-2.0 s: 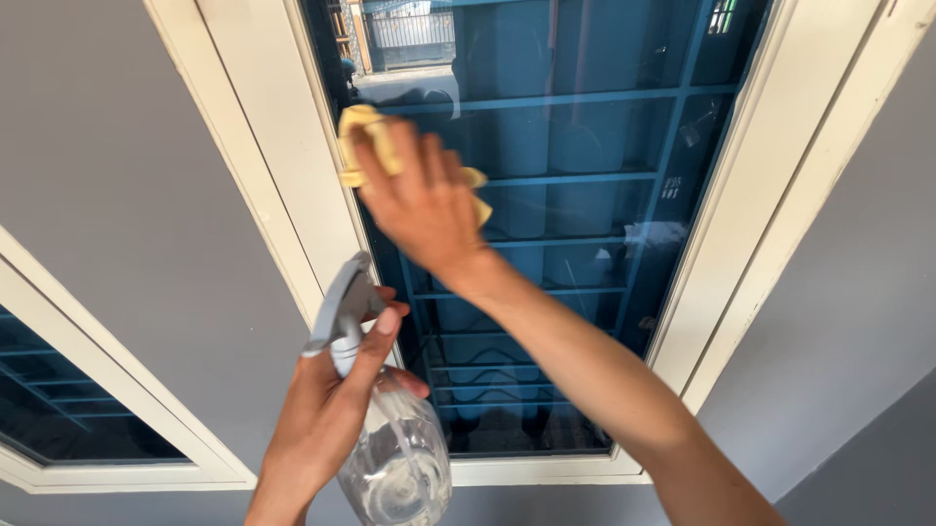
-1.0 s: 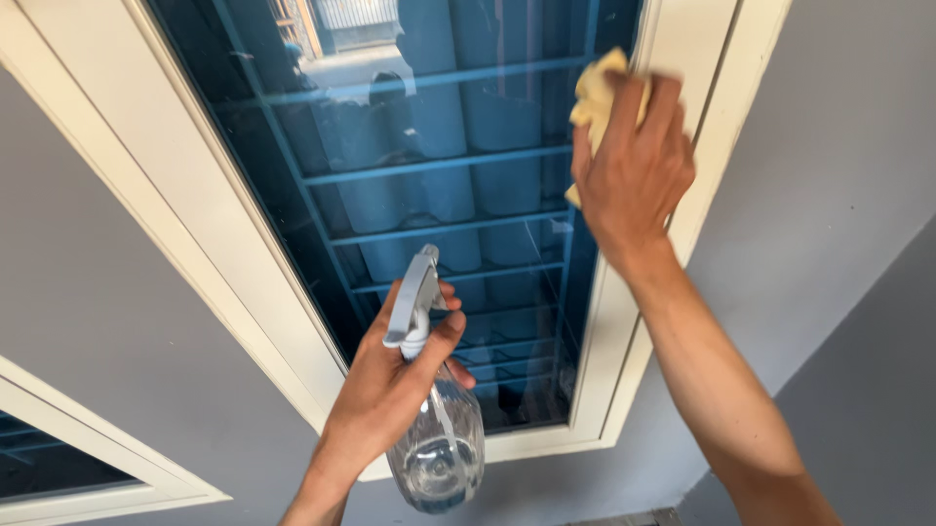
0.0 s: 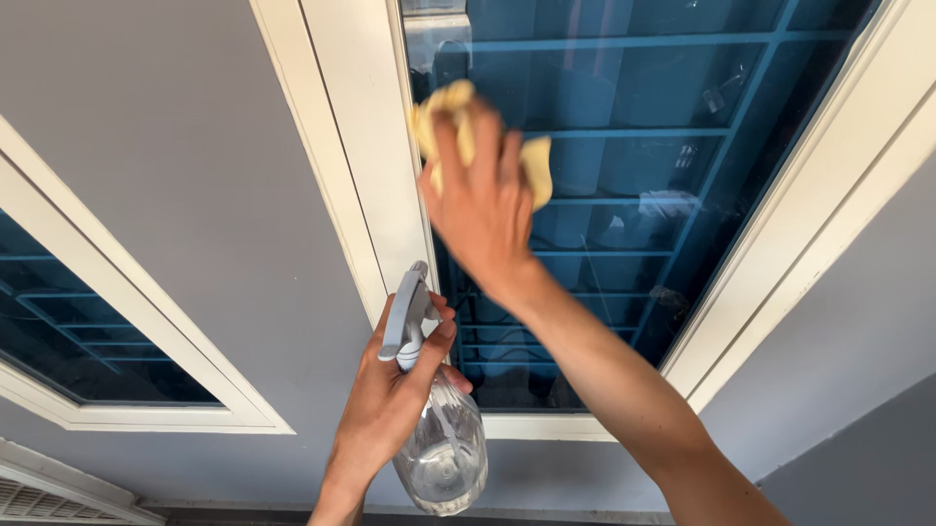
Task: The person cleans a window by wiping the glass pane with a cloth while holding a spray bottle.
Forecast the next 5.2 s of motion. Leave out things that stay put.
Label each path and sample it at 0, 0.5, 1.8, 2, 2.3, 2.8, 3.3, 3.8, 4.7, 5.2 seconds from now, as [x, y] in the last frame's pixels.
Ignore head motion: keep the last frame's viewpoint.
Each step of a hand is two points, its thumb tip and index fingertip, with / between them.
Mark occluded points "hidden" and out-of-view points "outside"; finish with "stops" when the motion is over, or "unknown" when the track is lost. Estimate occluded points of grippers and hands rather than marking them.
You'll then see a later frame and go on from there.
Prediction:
yellow cloth: [468, 143] [473, 167] [658, 236] [764, 142] [739, 190] [798, 134] [802, 115] [718, 157] [631, 130] [538, 127]
clear spray bottle with grey trigger: [431, 397] [403, 409] [599, 388] [624, 390] [651, 390] [664, 394] [642, 394] [586, 390] [426, 405] [381, 406]
left hand: [446, 322]/[447, 306] [418, 338]/[419, 327] [609, 325]/[594, 307] [633, 327]/[615, 309] [665, 329]/[648, 316] [672, 335]/[650, 316] [653, 332]/[636, 321] [595, 326]/[584, 315] [439, 344]/[438, 327] [392, 342]/[397, 334]
right hand: [435, 166]/[442, 117] [456, 186]/[443, 150] [637, 251]/[626, 229] [720, 182]/[717, 148] [726, 208]/[702, 192] [766, 170]/[752, 148] [759, 157]/[762, 128] [691, 187]/[690, 154] [606, 150]/[609, 113] [508, 159]/[510, 121]

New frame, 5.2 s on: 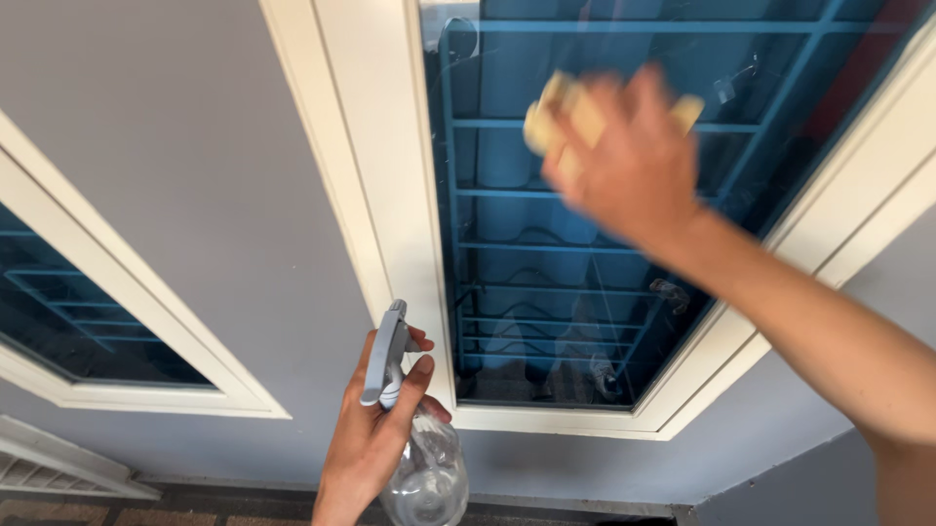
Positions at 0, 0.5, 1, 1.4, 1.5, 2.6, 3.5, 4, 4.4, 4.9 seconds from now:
yellow cloth: [592, 120] [492, 180] [485, 199] [504, 127] [515, 197] [766, 172] [554, 149] [813, 102] [567, 76] [639, 74]
clear spray bottle with grey trigger: [414, 424] [378, 435] [369, 442] [391, 438] [411, 432] [631, 415] [497, 430] [428, 401] [417, 397] [464, 388]
left hand: [427, 355]/[428, 343] [393, 365]/[393, 347] [386, 375]/[387, 363] [408, 373]/[406, 349] [427, 361]/[420, 347] [645, 354]/[626, 340] [501, 363]/[476, 317] [437, 327]/[435, 309] [425, 324]/[423, 310] [470, 321]/[466, 299]
right hand: [555, 154]/[563, 112] [478, 200]/[451, 166] [449, 207]/[445, 173] [478, 145]/[462, 108] [469, 195]/[453, 167] [761, 151]/[781, 116] [511, 162]/[514, 137] [761, 112]/[794, 65] [520, 89]/[520, 43] [617, 104]/[610, 67]

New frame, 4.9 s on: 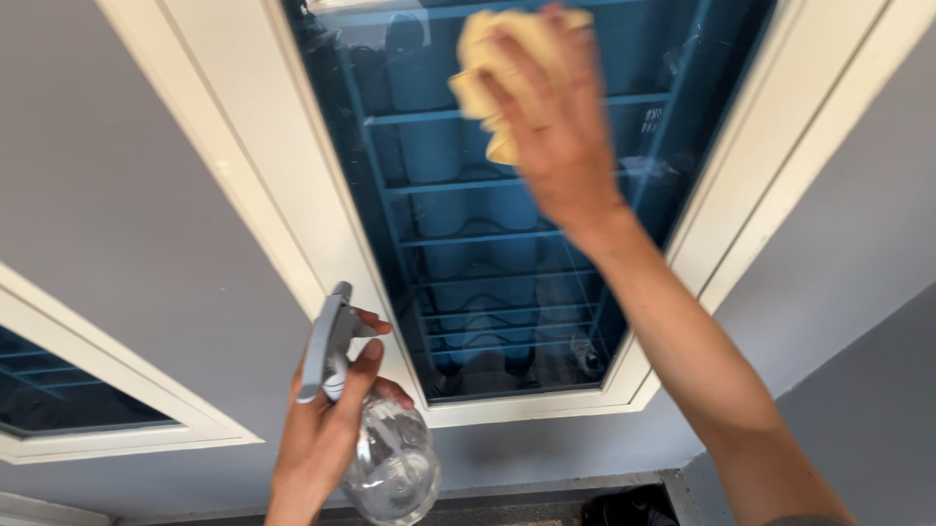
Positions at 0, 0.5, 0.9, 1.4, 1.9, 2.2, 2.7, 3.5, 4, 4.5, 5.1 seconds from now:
yellow cloth: [515, 70] [738, 62] [540, 52] [475, 59] [549, 69] [406, 140] [609, 83] [425, 180] [650, 162] [424, 213] [619, 206]
clear spray bottle with grey trigger: [374, 412] [489, 392] [436, 412] [403, 403] [376, 402] [347, 406] [413, 386] [371, 391] [444, 381] [362, 394] [415, 399]
left hand: [371, 344]/[375, 319] [500, 324]/[497, 299] [446, 341]/[445, 323] [407, 334]/[408, 314] [382, 330]/[391, 315] [358, 335]/[366, 322] [432, 320]/[433, 304] [387, 325]/[393, 322] [465, 322]/[469, 316] [367, 329]/[377, 306] [421, 340]/[422, 334]
right hand: [502, 102]/[481, 67] [719, 107]/[729, 46] [483, 89]/[462, 48] [449, 133]/[443, 98] [506, 82]/[495, 56] [389, 161]/[342, 136] [588, 133]/[578, 99] [419, 219]/[380, 193] [634, 198]/[658, 156] [404, 247]/[380, 222] [580, 226]/[604, 204]

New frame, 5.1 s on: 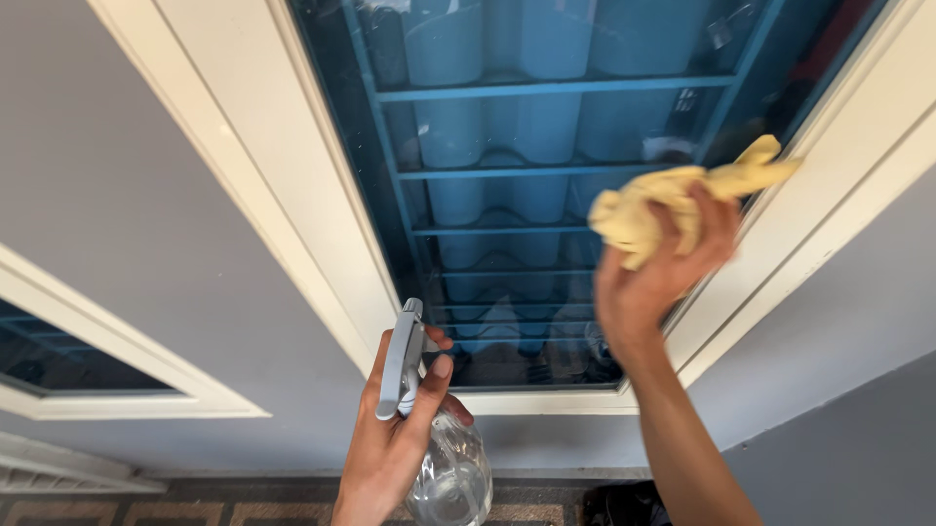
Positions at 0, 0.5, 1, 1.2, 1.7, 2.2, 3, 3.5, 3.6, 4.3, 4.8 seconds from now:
yellow cloth: [670, 205] [450, 242] [688, 243] [674, 274] [447, 273] [647, 277] [426, 307] [567, 275] [622, 272] [687, 299] [666, 307]
clear spray bottle with grey trigger: [436, 421] [416, 451] [512, 433] [512, 442] [434, 470] [446, 459] [392, 505] [459, 479] [479, 475] [620, 488] [556, 482]
left hand: [444, 355]/[442, 343] [419, 382]/[416, 373] [527, 369]/[518, 357] [519, 398]/[507, 366] [437, 437]/[431, 396] [456, 432]/[457, 389] [393, 478]/[387, 430] [465, 453]/[464, 408] [487, 451]/[487, 404] [625, 455]/[619, 417] [558, 447]/[556, 410]
right hand: [621, 225]/[653, 202] [428, 287]/[414, 273] [671, 256]/[675, 237] [645, 286]/[656, 272] [435, 296]/[416, 276] [615, 300]/[623, 270] [413, 326]/[390, 311] [562, 301]/[553, 279] [613, 298]/[609, 271] [677, 321]/[669, 297] [640, 314]/[648, 294]

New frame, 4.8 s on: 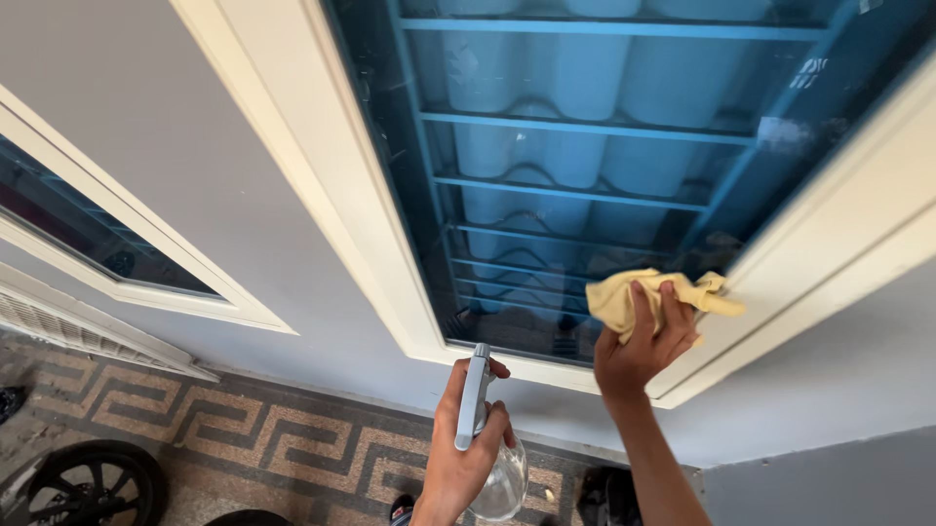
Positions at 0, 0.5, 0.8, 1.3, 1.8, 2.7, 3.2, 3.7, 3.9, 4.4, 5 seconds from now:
yellow cloth: [649, 300] [491, 266] [437, 276] [401, 249] [385, 263] [599, 267] [690, 280] [648, 337] [649, 329] [515, 320] [632, 345]
clear spray bottle with grey trigger: [487, 440] [349, 391] [329, 382] [309, 380] [300, 381] [479, 412] [564, 446] [570, 460] [536, 442] [448, 418] [456, 416]
left hand: [498, 409]/[505, 375] [362, 365]/[369, 337] [339, 356]/[346, 325] [321, 354]/[327, 323] [311, 352]/[315, 318] [490, 385]/[495, 351] [576, 417]/[579, 384] [584, 438]/[585, 406] [551, 420]/[555, 395] [462, 399]/[466, 376] [469, 400]/[472, 379]
right hand: [623, 303]/[633, 283] [461, 293]/[447, 276] [424, 293]/[398, 281] [383, 268]/[367, 254] [388, 275]/[364, 251] [581, 304]/[567, 275] [675, 319]/[670, 285] [642, 364]/[637, 329] [633, 339]/[646, 329] [502, 336]/[510, 312] [611, 336]/[630, 337]

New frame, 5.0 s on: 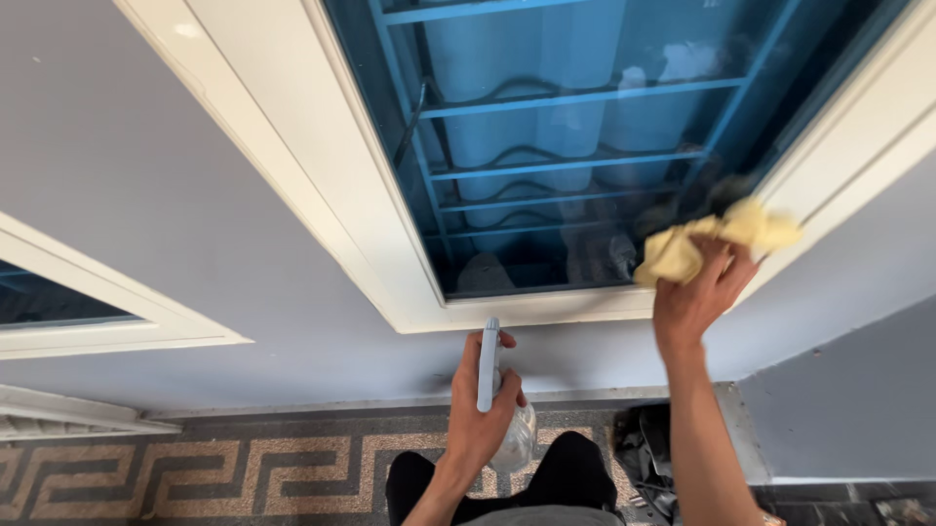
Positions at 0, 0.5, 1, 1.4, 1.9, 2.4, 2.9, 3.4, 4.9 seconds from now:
yellow cloth: [705, 243] [467, 300] [643, 263] [635, 260] [655, 237] [509, 223] [451, 240] [426, 129] [570, 91]
clear spray bottle with grey trigger: [502, 400] [454, 426] [492, 419] [554, 425] [487, 429] [384, 436] [341, 439] [321, 439] [441, 407]
left hand: [513, 375]/[509, 344] [459, 395]/[453, 362] [491, 384]/[482, 345] [560, 382]/[550, 344] [493, 381]/[486, 341] [388, 388]/[385, 345] [341, 393]/[336, 345] [324, 391]/[315, 346] [446, 356]/[441, 308]
right hand: [669, 241]/[704, 231] [465, 318]/[455, 297] [645, 273]/[650, 258] [635, 281]/[643, 249] [619, 250]/[647, 225] [489, 242]/[478, 222] [432, 297]/[395, 257] [398, 177]/[356, 149] [538, 133]/[517, 102]

